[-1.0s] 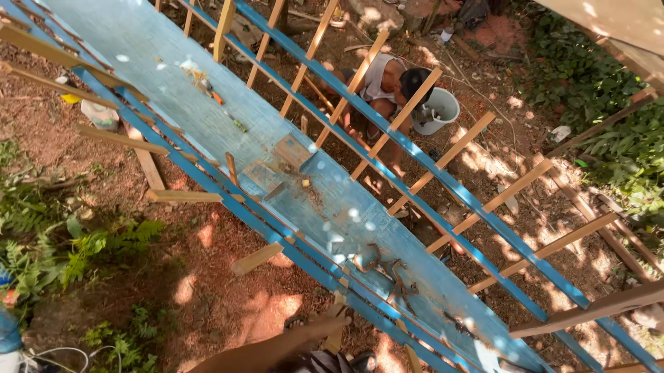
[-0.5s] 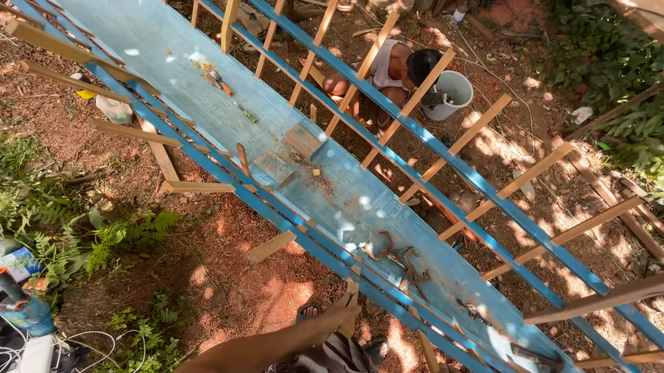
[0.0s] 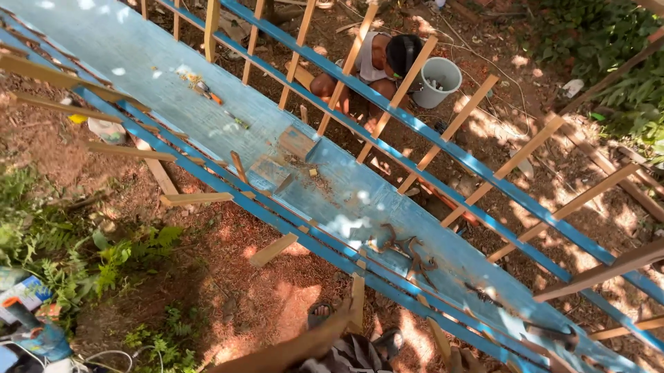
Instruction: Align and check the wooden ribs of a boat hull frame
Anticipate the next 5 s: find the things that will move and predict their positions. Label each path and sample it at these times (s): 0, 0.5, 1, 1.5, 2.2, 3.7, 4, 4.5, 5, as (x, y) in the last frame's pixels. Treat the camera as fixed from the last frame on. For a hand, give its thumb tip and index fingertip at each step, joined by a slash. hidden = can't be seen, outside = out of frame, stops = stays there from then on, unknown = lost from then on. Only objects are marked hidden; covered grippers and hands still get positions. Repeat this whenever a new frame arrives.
left hand: (355, 309)/(348, 297) (353, 308)/(348, 292) (351, 306)/(346, 294) (354, 310)/(345, 299) (362, 301)/(369, 295) (358, 292)/(348, 294) (363, 293)/(354, 295) (357, 289)/(352, 294) (367, 283)/(354, 287)
right hand: (454, 343)/(451, 357) (448, 337)/(449, 342) (453, 340)/(452, 343) (454, 343)/(446, 358) (438, 343)/(443, 338) outside/(452, 363) (445, 323)/(426, 313) (461, 352)/(444, 325) (428, 333)/(420, 320)

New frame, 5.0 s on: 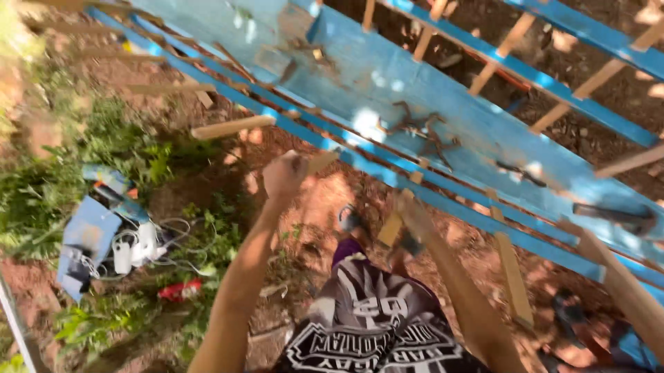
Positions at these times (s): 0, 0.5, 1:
right hand: (397, 211)/(395, 200) (388, 209)/(389, 194) (396, 224)/(385, 226)

